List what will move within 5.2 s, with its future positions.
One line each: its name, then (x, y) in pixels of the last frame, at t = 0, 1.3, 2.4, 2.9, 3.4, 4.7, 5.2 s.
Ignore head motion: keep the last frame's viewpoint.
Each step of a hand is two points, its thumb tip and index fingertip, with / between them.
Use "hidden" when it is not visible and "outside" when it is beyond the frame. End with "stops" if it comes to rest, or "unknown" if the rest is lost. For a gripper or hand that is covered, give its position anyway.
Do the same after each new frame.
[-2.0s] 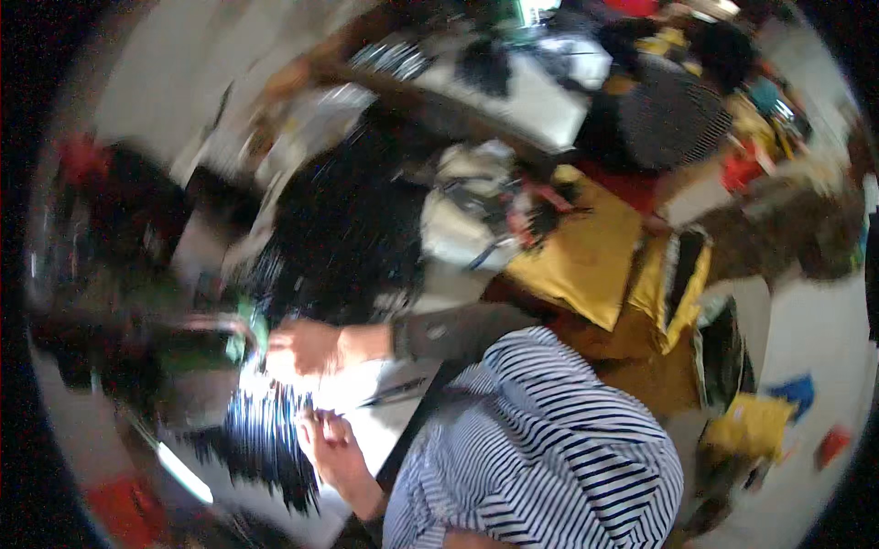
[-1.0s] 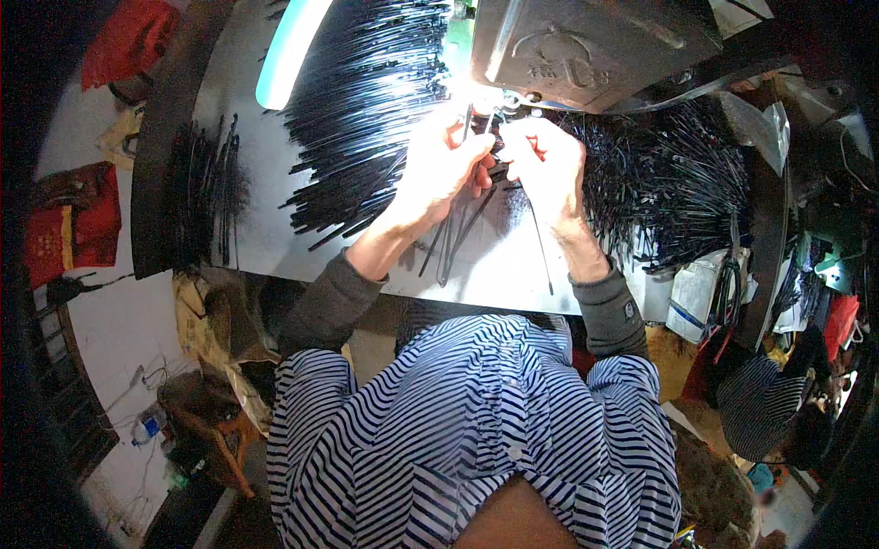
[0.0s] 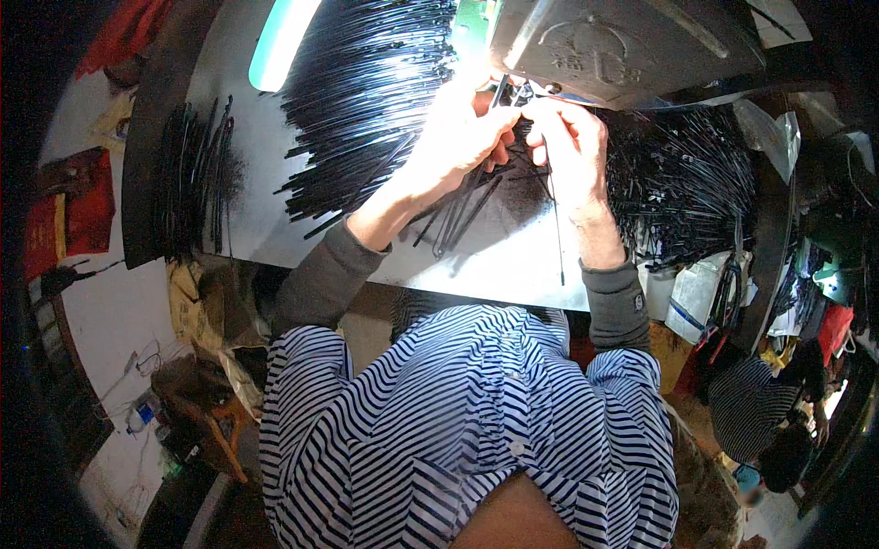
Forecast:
black folding umbrella rib assembly: (467, 185) (491, 181) (449, 174) (253, 141) stops
thin black umbrella rod: (555, 213) (519, 210) (472, 210) hidden hidden hidden hidden
black folding umbrella rib assembly: hidden hidden hidden hidden hidden (491, 103) (502, 87)
left hand: (519, 116)/(508, 104) (533, 100)/(516, 104) (504, 95)/(509, 99) (400, 178)/(395, 154) (467, 214)/(472, 204) (481, 120)/(503, 103) (489, 100)/(507, 84)
right hand: (533, 110)/(527, 108) (518, 141)/(508, 175) (472, 179)/(467, 203) (579, 179)/(580, 172) (543, 201)/(543, 189) (518, 135)/(514, 124) (525, 115)/(520, 112)

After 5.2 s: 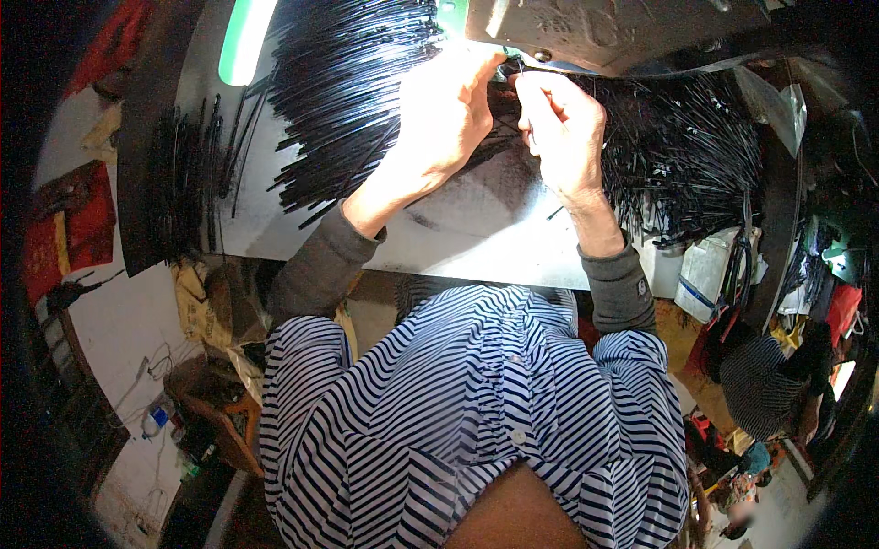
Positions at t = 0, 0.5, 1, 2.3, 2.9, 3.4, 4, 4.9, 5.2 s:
black folding umbrella rib assembly: (244, 141) (244, 141) (222, 166) (202, 171) stops
black folding umbrella rib assembly: (494, 60) (476, 119) (458, 180) (508, 226) (533, 111) (535, 105) (539, 98) (451, 94) (473, 88)
left hand: (483, 75)/(500, 58) (508, 114)/(521, 73) (240, 151)/(226, 139) (407, 49)/(415, 33) (476, 96)/(481, 68) (480, 95)/(488, 70) (474, 96)/(487, 59) (405, 129)/(414, 154) (374, 92)/(400, 88)
right hand: (520, 88)/(515, 85) (533, 87)/(520, 80) (457, 145)/(447, 164) (525, 227)/(523, 223) (500, 125)/(501, 116) (502, 118)/(504, 111) (513, 110)/(509, 103) (498, 84)/(478, 88) (568, 83)/(538, 81)

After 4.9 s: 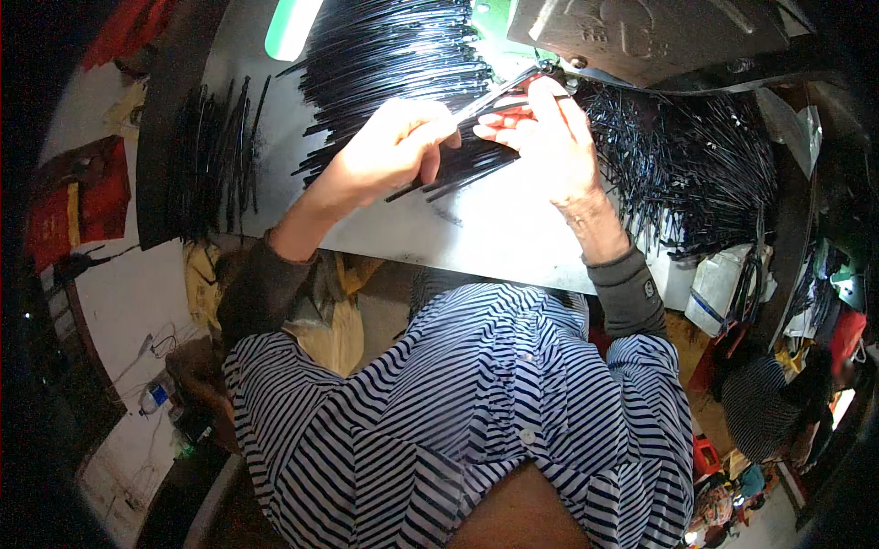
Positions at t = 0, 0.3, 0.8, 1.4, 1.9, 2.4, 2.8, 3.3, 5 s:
black folding umbrella rib assembly: (492, 96) (512, 92) (538, 64) (538, 62) (554, 63) (569, 144) (517, 179) (494, 177) (498, 165)
thin black umbrella rod: hidden hidden hidden hidden hidden hidden hidden (572, 210) (514, 202)
left hand: (446, 124)/(452, 150) (419, 87)/(443, 86) (465, 48)/(490, 50) (462, 70)/(494, 45) (446, 80)/(482, 54) (518, 102)/(537, 107) (507, 105)/(515, 107) (536, 99)/(533, 100) (543, 84)/(539, 73)
right hand: (536, 90)/(516, 92) (602, 94)/(574, 90) (629, 83)/(599, 79) (626, 87)/(598, 79) (612, 88)/(588, 83) (688, 157)/(694, 151) (631, 139)/(634, 130) (553, 101)/(552, 104) (526, 126)/(510, 157)

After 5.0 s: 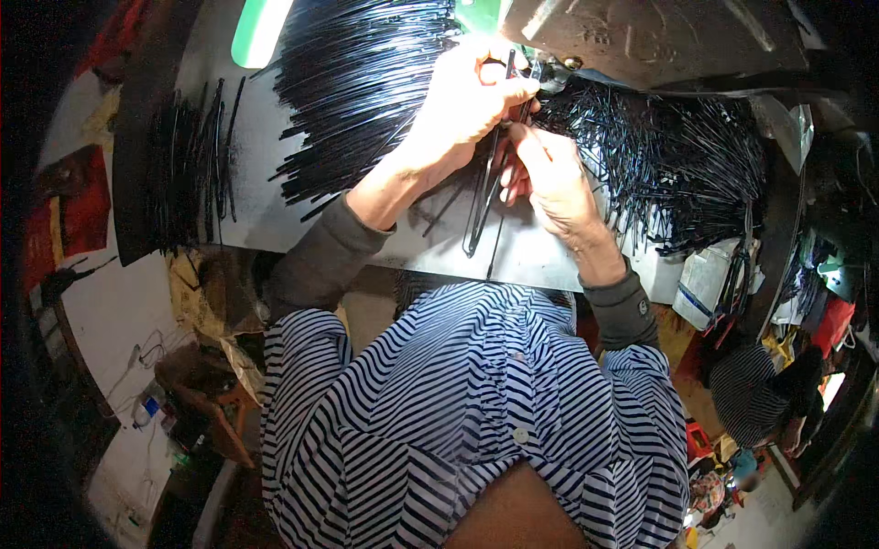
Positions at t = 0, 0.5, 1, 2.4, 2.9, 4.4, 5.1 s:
black folding umbrella rib assembly: (489, 172) (495, 163) (495, 152) (455, 156) (231, 160) stops
thin black umbrella rod: (503, 206) (510, 200) (511, 186) hidden hidden hidden hidden
short thin wire: hidden hidden hidden (569, 198) (565, 173) (532, 103) (541, 77)
black folding umbrella rib assembly: hidden hidden hidden hidden hidden (497, 90) (518, 64)
left hand: (534, 85)/(530, 74) (546, 75)/(536, 72) (541, 76)/(534, 72) (515, 63)/(519, 75) (340, 133)/(327, 118) (480, 115)/(502, 91) (496, 84)/(519, 63)
right hand: (515, 128)/(498, 159) (523, 116)/(507, 147) (521, 109)/(507, 142) (579, 217)/(576, 203) (568, 177)/(569, 170) (526, 123)/(523, 115) (539, 89)/(532, 84)

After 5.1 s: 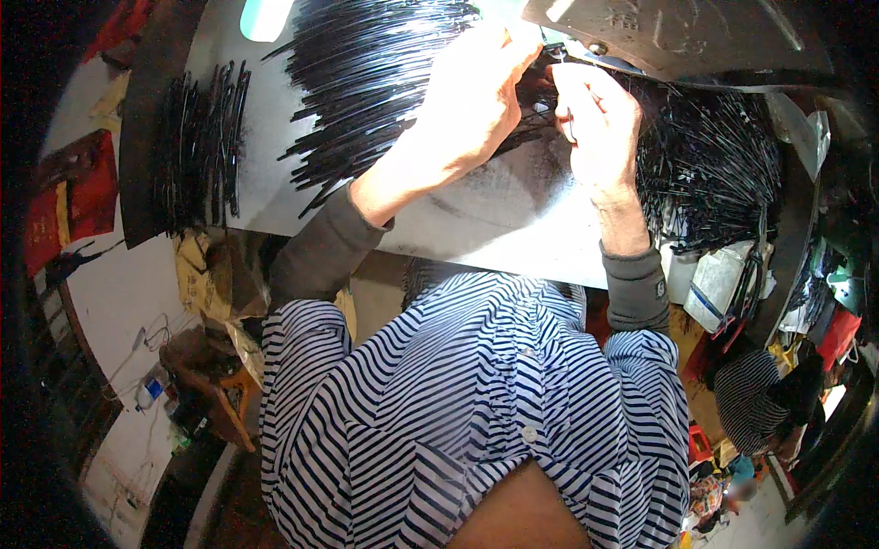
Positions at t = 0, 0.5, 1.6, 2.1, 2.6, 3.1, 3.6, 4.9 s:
black folding umbrella rib assembly: (538, 49) (539, 49) (545, 59) (552, 56) (501, 150) (546, 225) (573, 113) (587, 90)
left hand: (515, 69)/(540, 48) (517, 73)/(538, 49) (521, 77)/(542, 57) (507, 77)/(541, 55) (414, 16)/(417, 2) (474, 62)/(501, 41) (516, 79)/(530, 57) (517, 81)/(546, 51)

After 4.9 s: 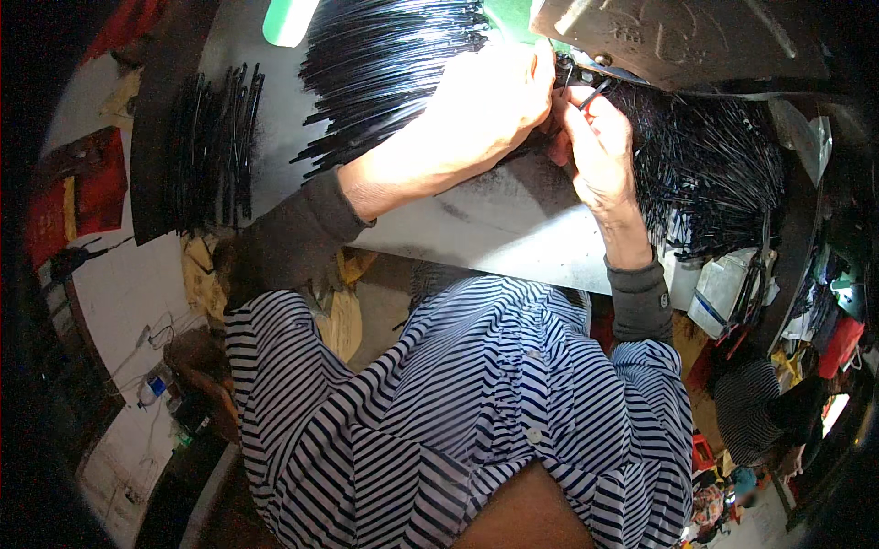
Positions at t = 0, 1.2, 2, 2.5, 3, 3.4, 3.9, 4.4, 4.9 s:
black folding umbrella rib assembly: (591, 99) (531, 89) (554, 53) (554, 55) (552, 56) (577, 148) (503, 180) (490, 236) (512, 197)
left hand: (522, 90)/(549, 60) (436, 104)/(456, 98) (471, 48)/(497, 46) (468, 67)/(497, 43) (451, 37)/(480, 38) (517, 92)/(537, 97) (523, 90)/(533, 99) (511, 168)/(510, 171) (554, 126)/(561, 131)
right hand: (561, 104)/(547, 100) (622, 96)/(593, 87) (647, 85)/(619, 77) (648, 89)/(615, 79) (639, 94)/(612, 86) (689, 140)/(692, 129) (639, 121)/(637, 105) (577, 172)/(572, 147) (567, 123)/(563, 117)

